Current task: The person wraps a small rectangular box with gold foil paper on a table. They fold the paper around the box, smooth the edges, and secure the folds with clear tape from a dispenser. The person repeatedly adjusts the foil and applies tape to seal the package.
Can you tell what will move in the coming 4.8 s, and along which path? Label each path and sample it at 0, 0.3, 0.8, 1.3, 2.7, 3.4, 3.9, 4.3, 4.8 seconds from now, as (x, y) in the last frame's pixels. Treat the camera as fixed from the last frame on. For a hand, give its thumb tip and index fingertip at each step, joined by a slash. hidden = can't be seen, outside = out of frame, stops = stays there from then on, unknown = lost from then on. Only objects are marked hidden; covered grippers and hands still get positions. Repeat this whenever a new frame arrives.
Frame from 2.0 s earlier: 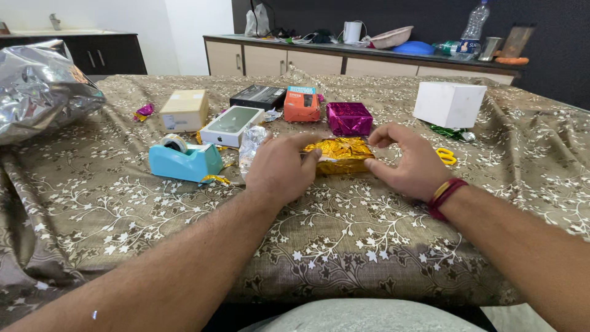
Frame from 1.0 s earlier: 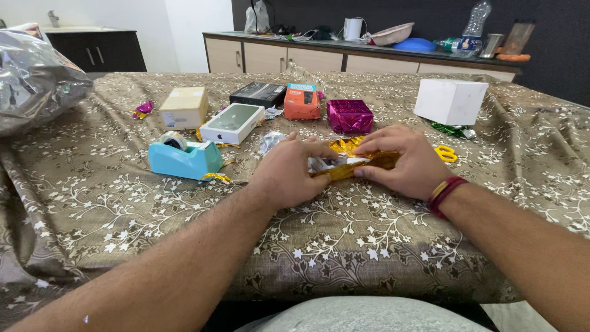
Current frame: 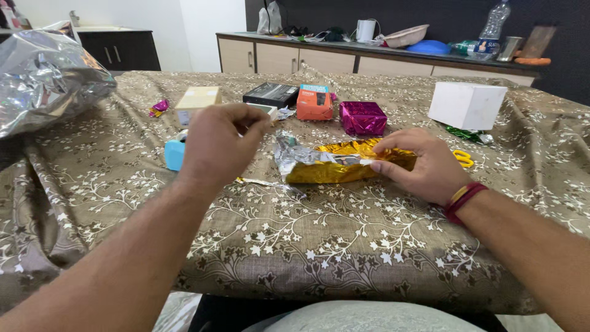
small box in gold foil: (343, 161) (332, 153) (332, 153) (332, 153) (332, 153) (362, 159) stops
piece of clear tape: hidden hidden hidden hidden (260, 118) (382, 167) (371, 165) (363, 163) hidden
left hand: (264, 126)/(264, 121) (187, 119)/(172, 108) (197, 130)/(194, 128) (198, 132)/(192, 130) (216, 138)/(185, 126) (349, 187)/(342, 155) (341, 169)/(334, 161) stops
right hand: (377, 169)/(378, 152) (352, 138)/(355, 135) (214, 126)/(213, 132) (205, 135)/(216, 143) (269, 108)/(268, 113) (387, 172)/(387, 171) (378, 171)/(379, 169) (375, 168)/(386, 168) (382, 163)/(404, 159)

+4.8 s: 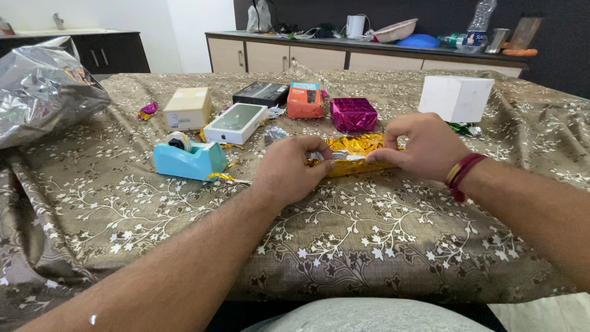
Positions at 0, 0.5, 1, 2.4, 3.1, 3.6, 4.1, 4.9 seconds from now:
small box in gold foil: (350, 155) (354, 154) (353, 154) (289, 173) (289, 173) (289, 173) (337, 159) (346, 159)
piece of clear tape: hidden hidden hidden hidden (217, 148) (272, 103) (346, 148) (330, 154)
left hand: (332, 166)/(326, 159) (333, 165)/(327, 157) (325, 161)/(324, 154) (182, 134)/(177, 133) (206, 145)/(177, 136) (197, 135)/(177, 123) (328, 183)/(315, 148) (314, 159)/(309, 159)
right hand: (373, 158)/(395, 154) (383, 160)/(389, 151) (389, 147)/(390, 143) (202, 140)/(205, 146) (219, 153)/(224, 153) (280, 105)/(280, 107) (355, 150)/(347, 149) (333, 159)/(345, 155)

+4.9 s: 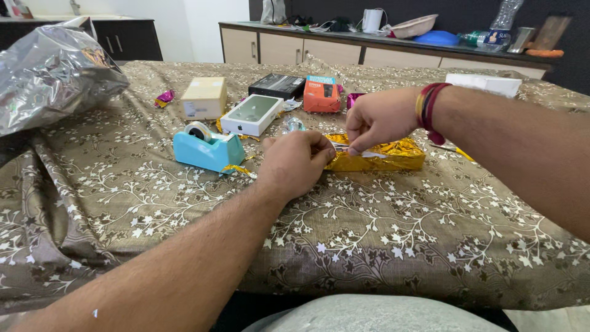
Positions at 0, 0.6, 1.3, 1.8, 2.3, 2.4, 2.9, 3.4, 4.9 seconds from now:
small box in gold foil: (364, 156) (359, 152) (346, 150) (357, 156) (379, 146) (379, 146) (379, 146) (379, 146) (365, 159)
piece of clear tape: hidden hidden hidden hidden hidden hidden (222, 129) (238, 139) (358, 147)
left hand: (333, 154)/(328, 154) (324, 156)/(324, 150) (311, 151)/(315, 145) (239, 108)/(243, 95) (201, 122)/(201, 121) (202, 121)/(202, 121) (202, 123)/(206, 125) (225, 135)/(204, 127) (348, 168)/(339, 146)
right hand: (352, 155)/(364, 151) (361, 144)/(365, 130) (343, 172)/(339, 122) (353, 160)/(337, 122) (233, 127)/(225, 129) (226, 130)/(223, 134) (223, 122)/(225, 123) (242, 148)/(245, 145) (361, 145)/(373, 147)

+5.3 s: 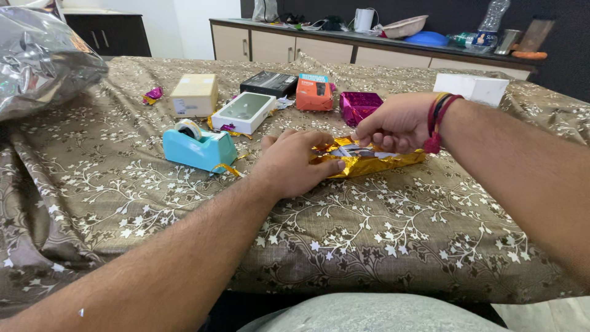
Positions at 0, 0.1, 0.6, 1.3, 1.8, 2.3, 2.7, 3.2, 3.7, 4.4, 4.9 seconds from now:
small box in gold foil: (358, 158) (358, 158) (356, 156) (360, 154) (358, 156) (356, 156) (348, 155) (345, 157) (346, 156) (341, 154) (353, 157)
left hand: (342, 169)/(329, 143) (347, 170)/(332, 136) (349, 180)/(339, 145) (347, 178)/(340, 146) (348, 177)/(340, 145) (346, 177)/(340, 146) (350, 174)/(341, 145) (343, 171)/(332, 136) (327, 140)/(304, 122) (319, 126)/(308, 131) (310, 143)/(319, 135)
right hand: (359, 140)/(367, 145) (361, 144)/(369, 149) (369, 131)/(368, 154) (415, 123)/(385, 145) (371, 151)/(366, 144) (380, 177)/(370, 164) (350, 172)/(350, 151) (351, 183)/(345, 144) (364, 175)/(366, 118) (394, 154)/(408, 120) (390, 146)/(380, 131)

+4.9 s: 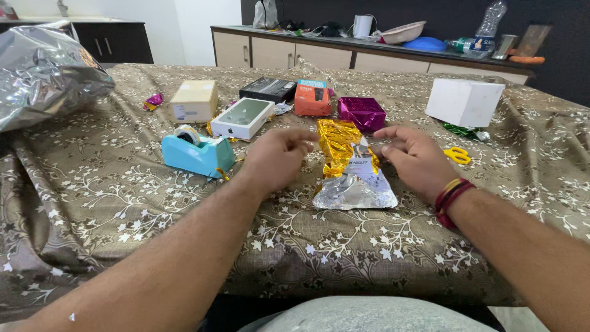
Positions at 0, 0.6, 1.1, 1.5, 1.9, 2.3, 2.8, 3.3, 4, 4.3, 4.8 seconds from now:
small box in gold foil: (348, 161) (337, 160) (336, 156) (334, 148) (333, 144) (338, 156) (337, 151) (339, 152) stops
left hand: (306, 148)/(315, 140) (318, 170)/(325, 148) (320, 169)/(323, 152) (317, 166)/(321, 152) (324, 167)/(323, 155) (322, 173)/(323, 151) (320, 169)/(318, 155) (326, 174)/(323, 154) (329, 176)/(322, 154) stops
right hand: (385, 150)/(375, 135) (370, 168)/(359, 144) (373, 157)/(368, 139) (332, 197)/(339, 192) (336, 188)/(339, 188) (376, 162)/(365, 147) (362, 168)/(358, 153) (364, 174)/(371, 169) (361, 170)/(372, 151) (364, 168)/(372, 141) (371, 184)/(368, 137)

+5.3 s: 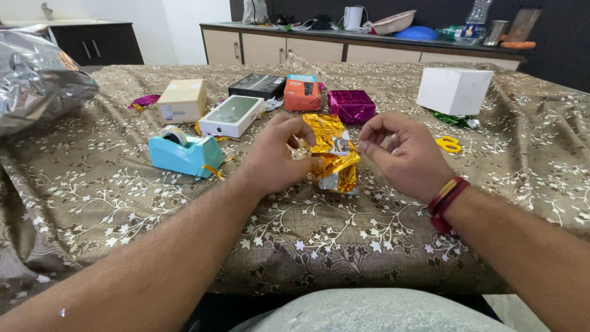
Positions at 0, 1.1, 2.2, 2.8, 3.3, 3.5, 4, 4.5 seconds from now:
small box in gold foil: (331, 150) (329, 144) (342, 167) (341, 163) (337, 155) (338, 155) (334, 164) (333, 162)
left hand: (318, 165)/(310, 148) (312, 161)/(321, 147) (336, 134)/(331, 131) (326, 151)/(334, 140) (325, 165)/(324, 159) (335, 171)/(326, 172) (327, 160)/(322, 138) (303, 150)/(310, 133)
right hand: (363, 147)/(359, 142) (315, 220)/(324, 194) (380, 158)/(340, 137) (363, 170)/(371, 115) (361, 185)/(361, 175) (361, 187)/(365, 177) (353, 190)/(366, 168) (353, 177)/(369, 145)

